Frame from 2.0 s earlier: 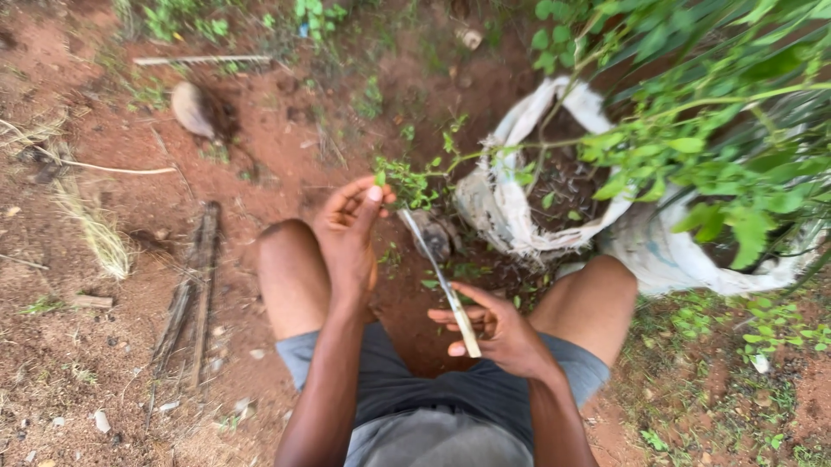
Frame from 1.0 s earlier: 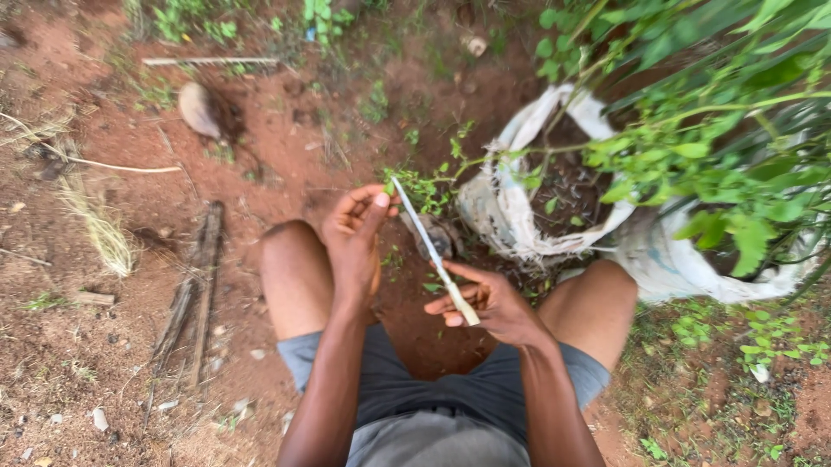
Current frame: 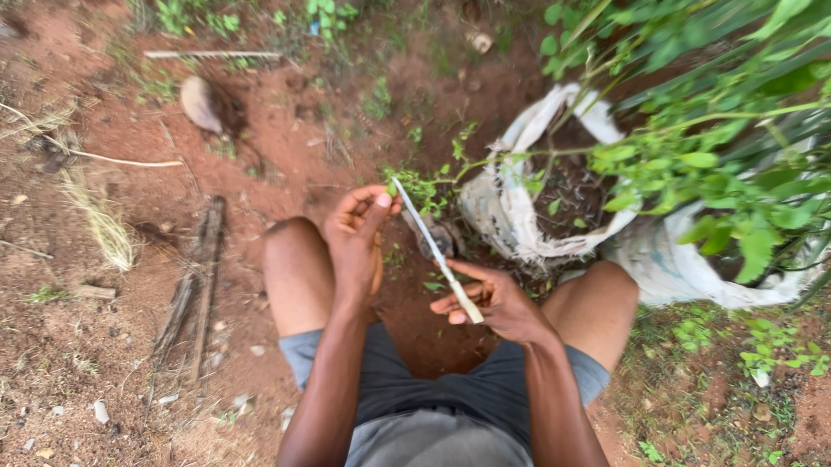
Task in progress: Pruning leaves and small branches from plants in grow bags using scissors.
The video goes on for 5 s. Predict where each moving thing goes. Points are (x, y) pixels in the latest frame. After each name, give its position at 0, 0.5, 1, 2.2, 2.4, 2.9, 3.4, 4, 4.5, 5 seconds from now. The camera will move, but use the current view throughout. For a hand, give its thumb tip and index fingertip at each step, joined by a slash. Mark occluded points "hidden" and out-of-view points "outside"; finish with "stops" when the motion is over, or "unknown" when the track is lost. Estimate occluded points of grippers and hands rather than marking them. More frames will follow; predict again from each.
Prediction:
left hand: (385, 200)/(386, 187) (383, 201)/(383, 188) (385, 201)/(384, 190) (389, 203)/(389, 190) (390, 203)/(390, 190) (380, 198)/(392, 193) (403, 188)/(405, 173) (405, 186)/(410, 169) (415, 192)/(412, 170) (416, 191)/(414, 171)

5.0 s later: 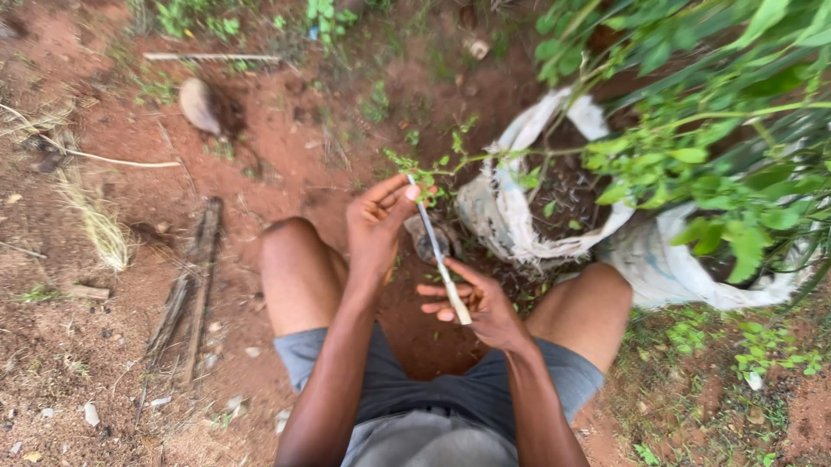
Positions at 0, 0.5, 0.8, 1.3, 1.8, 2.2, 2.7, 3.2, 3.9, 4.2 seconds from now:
scissors with cream handles: (439, 257) (438, 257) (439, 257) (442, 279) (451, 272) (452, 270) (448, 265) (449, 264) (454, 260) (457, 258)
left hand: (412, 193)/(410, 173) (411, 192)/(410, 170) (409, 195)/(410, 175) (385, 207)/(390, 193) (408, 190)/(411, 181) (414, 195)/(416, 185) (413, 196)/(416, 190) (409, 195)/(412, 188) stops
right hand: (440, 316)/(440, 257) (439, 315)/(441, 256) (440, 316)/(442, 258) (444, 331)/(448, 277) (439, 327)/(456, 266) (442, 325)/(458, 261) (444, 322)/(454, 263) (447, 317)/(454, 258) (456, 309)/(461, 253) (463, 303)/(465, 251)

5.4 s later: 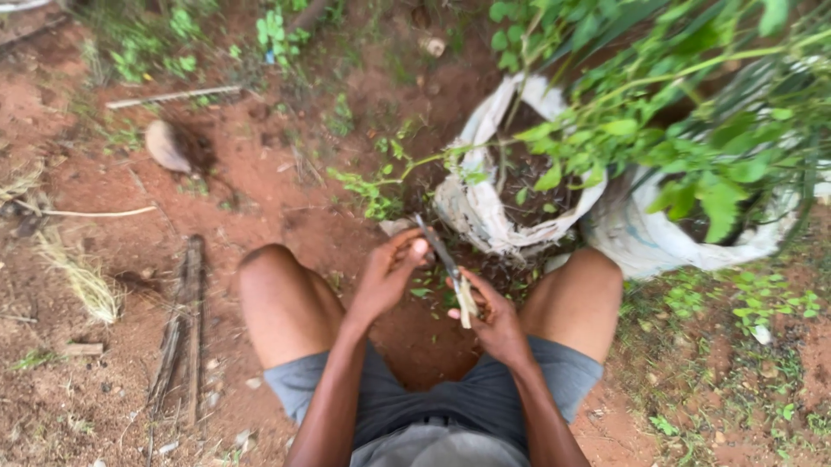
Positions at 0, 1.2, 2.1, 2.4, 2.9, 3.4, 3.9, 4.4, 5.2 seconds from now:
scissors with cream handles: (452, 270) (526, 277) (524, 271) (502, 268) (495, 262) (561, 272) (632, 299) (750, 311) outside
left hand: (422, 244)/(428, 231) (538, 248)/(548, 231) (526, 242)/(533, 228) (507, 244)/(512, 223) (500, 240)/(498, 208) (577, 258)/(583, 208) (654, 295)/(680, 236) outside outside
right hand: (457, 314)/(461, 266) (495, 331)/(521, 269) (497, 320)/(513, 267) (474, 324)/(490, 269) (470, 319)/(491, 254) (518, 326)/(555, 262) (568, 336)/(617, 284) (681, 341)/(756, 298) outside

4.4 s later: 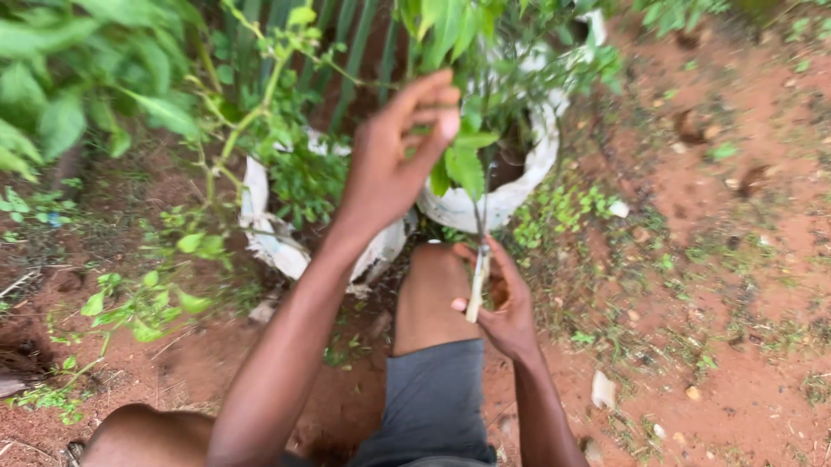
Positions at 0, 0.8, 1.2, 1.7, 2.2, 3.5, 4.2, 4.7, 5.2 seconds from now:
scissors with cream handles: (483, 246) (533, 163) (520, 138) (525, 135) (531, 134) (516, 181) (524, 197) (506, 191) (532, 184)
left hand: (450, 127)/(443, 79) (453, 44)/(446, 25) (430, 73)/(422, 35) (437, 88)/(423, 49) (437, 90)/(426, 55) (429, 121)/(439, 105) (413, 99)/(420, 80) (400, 85)/(375, 19) (452, 136)/(405, 48)
right hand: (450, 303)/(485, 232) (540, 225)/(544, 152) (541, 204)/(535, 134) (537, 195)/(534, 131) (545, 194)/(538, 136) (513, 238)/(523, 184) (502, 253)/(538, 198) (476, 245)/(518, 189) (499, 263)/(541, 196)

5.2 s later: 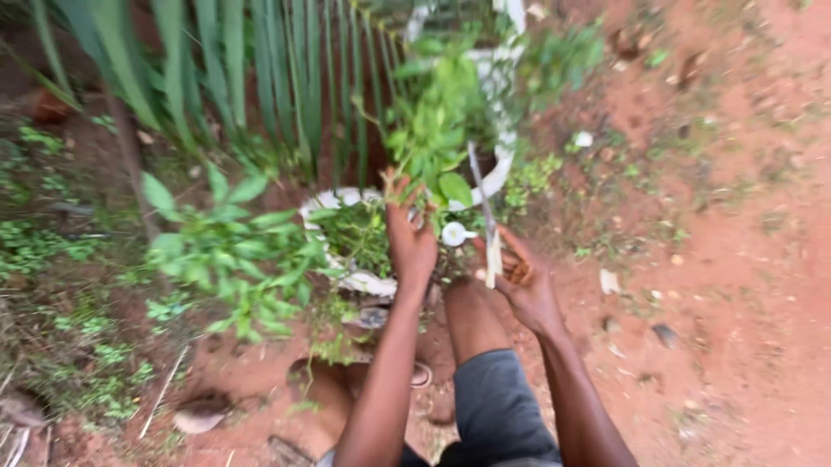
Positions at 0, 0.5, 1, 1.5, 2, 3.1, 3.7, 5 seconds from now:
scissors with cream handles: (488, 218) (617, 251) (718, 183) (818, 134) (750, 177) (656, 300) (705, 314) (652, 307)
left hand: (432, 208)/(388, 172) (547, 245)/(521, 221) (683, 165)/(661, 142) (688, 141)/(683, 129) (548, 183)/(543, 168) (552, 211)/(553, 194) (550, 199)/(550, 185) (552, 231)/(542, 208)
right hand: (483, 272)/(496, 222) (613, 320)/(622, 255) (741, 278)/(743, 180) outside (813, 259)/(757, 185) (674, 361)/(663, 304) (732, 375)/(701, 306) (680, 354)/(655, 299)

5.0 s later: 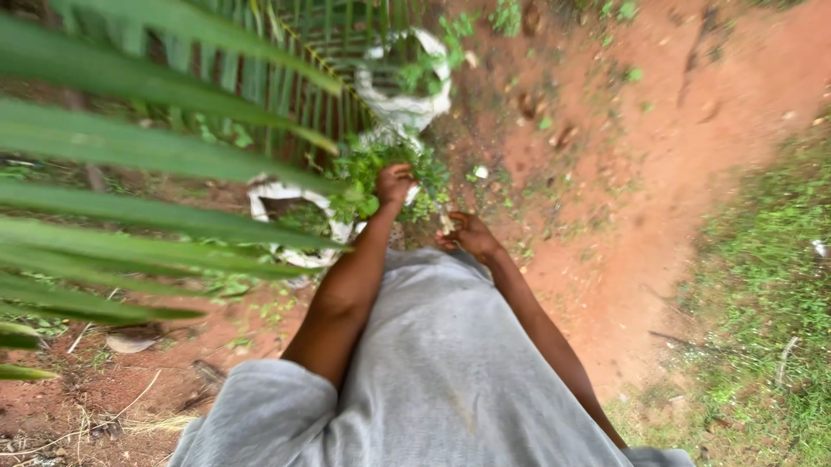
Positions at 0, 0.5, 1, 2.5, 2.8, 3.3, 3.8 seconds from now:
left hand: (414, 178)/(411, 164) (408, 173)/(408, 167) (405, 156)/(406, 140) (409, 167)/(414, 156) (411, 167)/(418, 158) (407, 175)/(411, 174) (401, 183)/(405, 182)

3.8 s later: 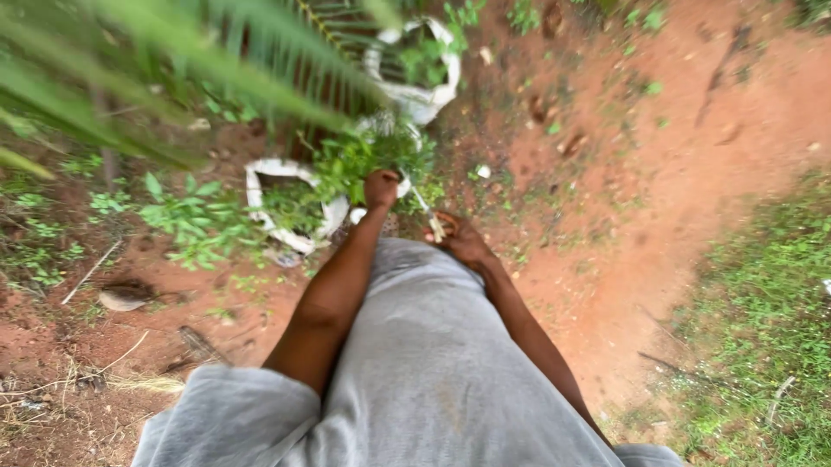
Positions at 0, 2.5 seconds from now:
scissors with cream handles: (427, 211) (441, 198)
right hand: (427, 238)/(432, 212) (447, 229)/(451, 201)

